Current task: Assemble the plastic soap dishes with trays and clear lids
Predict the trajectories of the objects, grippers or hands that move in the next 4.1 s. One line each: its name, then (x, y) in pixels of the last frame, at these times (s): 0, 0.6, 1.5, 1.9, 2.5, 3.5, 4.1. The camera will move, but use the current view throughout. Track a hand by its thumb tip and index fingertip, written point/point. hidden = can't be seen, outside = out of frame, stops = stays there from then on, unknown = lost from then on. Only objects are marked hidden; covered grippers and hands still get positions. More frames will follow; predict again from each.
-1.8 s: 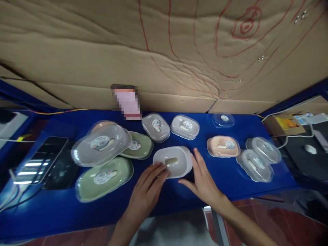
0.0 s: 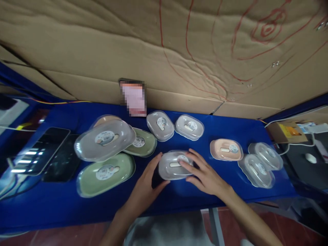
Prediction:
light grey slotted soap tray: (175, 166) (181, 163) (212, 128) (213, 128) (213, 128) (213, 128) (212, 131)
clear lid with sticker: (177, 163) (183, 160) (212, 125) (214, 127) (210, 127) (219, 120) (219, 120)
green slotted soap tray: (107, 176) (107, 176) (182, 165) (183, 168) (183, 157) (189, 158) (189, 158)
cream soap dish base: hidden hidden hidden hidden (186, 180) (191, 173) (201, 180)
clear lid with sticker: (106, 173) (106, 173) (184, 163) (188, 144) stops
light grey slotted soap tray: (190, 128) (190, 128) (190, 128) (190, 128) (190, 128) (183, 123) (194, 120)
clear lid with sticker: (191, 126) (191, 126) (191, 126) (186, 121) hidden hidden (188, 109)
left hand: (165, 178)/(161, 156) (154, 182)/(156, 168) (184, 180)/(182, 167) (184, 182)/(187, 172) (179, 176)/(188, 174) (184, 191)/(188, 189) (162, 151)/(175, 142)
right hand: (189, 178)/(182, 162) (192, 174)/(186, 164) (218, 134)/(213, 128) (186, 135)/(184, 118) (215, 128)/(209, 119) (181, 136)/(179, 126) (213, 136)/(208, 130)

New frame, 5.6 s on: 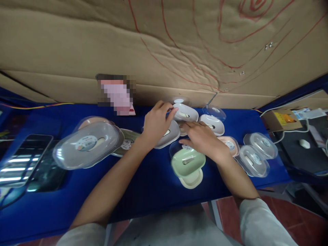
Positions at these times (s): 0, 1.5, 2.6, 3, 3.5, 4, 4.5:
light grey slotted soap tray: (212, 124) (211, 115) (213, 127) stops
dark grey slotted soap tray: (167, 134) (147, 118) stops
clear lid with sticker: (161, 115) (142, 123) (142, 123) hidden hidden hidden hidden
grey slotted soap tray: (88, 146) hidden (170, 131) (176, 123) (171, 135) (171, 123) (180, 116)
cream soap dish base: hidden hidden (174, 140) (169, 127) (167, 146) (179, 146) (179, 146)
clear lid with sticker: (87, 143) hidden (171, 127) (184, 122) (201, 115) stops
green slotted soap tray: (128, 143) (128, 143) (128, 143) (128, 143) (130, 170) (132, 164) (155, 146)
cream soap dish base: hidden hidden hidden hidden hidden (141, 181) (125, 184)
clear lid with sticker: (126, 144) (126, 144) (126, 144) (126, 144) (130, 143) (104, 162) (104, 162)
pink slotted soap tray: (92, 122) (92, 122) (92, 122) (92, 122) (92, 122) (92, 122) (92, 137)
right hand: (181, 140)/(180, 130) (207, 115)/(198, 109) (177, 145)/(167, 133) (183, 122)/(179, 121) (171, 150)/(164, 141) (172, 133)/(166, 129) (179, 135)/(168, 130)

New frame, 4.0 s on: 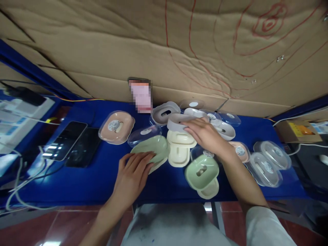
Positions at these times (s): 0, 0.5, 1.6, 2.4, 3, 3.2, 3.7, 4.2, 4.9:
green slotted soap tray: (202, 172) (202, 172) (202, 172) (202, 172) (202, 172) (202, 172) (193, 169) (194, 158) (180, 173)
cream soap dish base: (208, 189) (208, 189) (208, 189) (208, 189) (208, 189) (208, 189) (198, 192) (174, 184) (149, 141)
grey slotted soap tray: (182, 122) (191, 117) (203, 123) stops
green slotted soap tray: (151, 150) (172, 137) stops
cream soap dish base: (158, 164) (147, 163) stops
pink slotted soap tray: (116, 128) (118, 127) (123, 124) (174, 130) (190, 111) stops
clear lid with sticker: (115, 126) (115, 125) (124, 119) hidden hidden hidden hidden hidden hidden
left hand: (151, 163)/(156, 155) (123, 134)/(116, 119) (127, 137)/(116, 117) (173, 145)/(173, 127) (161, 154)/(167, 138) (141, 174)/(145, 161) (193, 202)/(193, 189) (168, 211)/(172, 209) (167, 183)/(173, 175)
right hand: (185, 129)/(179, 126) (191, 131)/(181, 127) (171, 146)/(161, 133) (178, 143)/(172, 133) (205, 132)/(190, 120) (215, 172)/(203, 161) (203, 178)/(201, 161) (204, 169)/(202, 160) (194, 183)/(193, 175)

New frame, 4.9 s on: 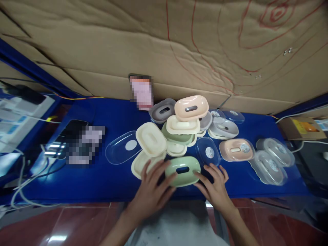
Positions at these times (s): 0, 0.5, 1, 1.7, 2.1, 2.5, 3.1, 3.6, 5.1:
green slotted soap tray: (182, 171) (182, 172) (189, 175) stops
pink slotted soap tray: (237, 150) (234, 150) (207, 157) (189, 142) (231, 128) (242, 138) stops
cream soap dish base: hidden hidden hidden (186, 157) (200, 156) (203, 157) (206, 156) stops
clear lid with sticker: (240, 148) (236, 148) (206, 154) hidden hidden hidden hidden hidden hidden
grey slotted soap tray: (269, 168) (269, 168) (269, 168) (269, 168) (269, 168) (266, 163) (264, 169) (198, 179) (234, 123)
cream soap dish base: hidden hidden hidden hidden hidden hidden hidden (204, 176) (200, 152)
clear lid with sticker: (272, 165) (272, 165) (272, 165) (272, 165) (272, 165) (268, 162) (268, 168) (229, 156) hidden
left hand: (169, 181)/(175, 172) (176, 185)/(185, 183) (206, 187)/(195, 137) (194, 168)/(182, 133) (198, 174)/(198, 146) (193, 165)/(199, 157) (200, 182)/(208, 172) (205, 198)/(181, 153) (199, 166)/(185, 140)
right hand: (196, 181)/(195, 173) (233, 157)/(232, 141) (205, 175)/(208, 137) (197, 170)/(189, 147) (234, 145)/(227, 136) (261, 163)/(269, 150) (259, 170)/(275, 163) (224, 178)/(229, 148) (238, 140)/(232, 131)

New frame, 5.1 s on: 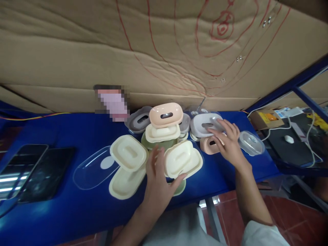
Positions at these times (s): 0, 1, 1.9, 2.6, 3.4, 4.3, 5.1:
green slotted soap tray: (178, 186) (178, 186) hidden hidden (165, 191) (158, 197) (172, 195)
cream soap dish base: (194, 165) hidden hidden hidden (187, 166) (196, 179) (174, 200)
grey slotted soap tray: (208, 124) (213, 128) stops
cream soap dish base: (179, 158) (185, 146) stops
grey slotted soap tray: (251, 143) (194, 178) (168, 169) (205, 119) stops
cream soap dish base: hidden (194, 173) (170, 167) (175, 171) (199, 110) stops
clear lid with sticker: (253, 141) (201, 172) hidden hidden hidden hidden hidden
left hand: (183, 172)/(164, 148) (206, 202)/(181, 155) (180, 193)/(148, 157) (185, 193)/(156, 155) (161, 208)/(164, 205) (153, 210)/(157, 199) (168, 208)/(173, 200)
right hand: (215, 139)/(210, 131) (210, 199)/(203, 149) (180, 196)/(167, 170) (191, 179)/(179, 169) (189, 190)/(183, 179) (193, 192)/(189, 184) (191, 194)/(186, 180)

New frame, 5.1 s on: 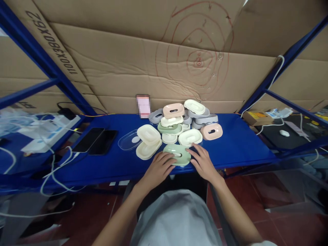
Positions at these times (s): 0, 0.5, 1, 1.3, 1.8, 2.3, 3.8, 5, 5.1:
green slotted soap tray: (177, 155) (176, 152) (171, 157) (171, 152) (171, 155) (167, 157) (169, 158) (172, 156) (184, 151)
clear lid with sticker: hidden hidden (196, 143) (196, 143) (196, 143) (196, 143) (169, 155) (172, 153) (186, 150)
cream soap dish base: (178, 161) (179, 163) (172, 157) (171, 153) (171, 156) (167, 157) hidden hidden hidden
cream soap dish base: (190, 137) (190, 137) (190, 137) (190, 137) (189, 139) (217, 153) (215, 145) stops
left hand: (174, 165)/(178, 161) (170, 162)/(177, 159) (162, 164)/(166, 159) (143, 162)/(143, 158) (165, 170)/(166, 163) (162, 168)/(161, 164) (164, 169)/(161, 154) (161, 167)/(159, 152) (155, 164)/(153, 153)
right hand: (191, 159)/(186, 148) (192, 153)/(186, 143) (179, 169)/(172, 162) (182, 163)/(175, 155) (192, 152)/(189, 145) (212, 163)/(211, 157) (175, 169)/(168, 160) (179, 168)/(175, 155) (192, 162)/(193, 150)

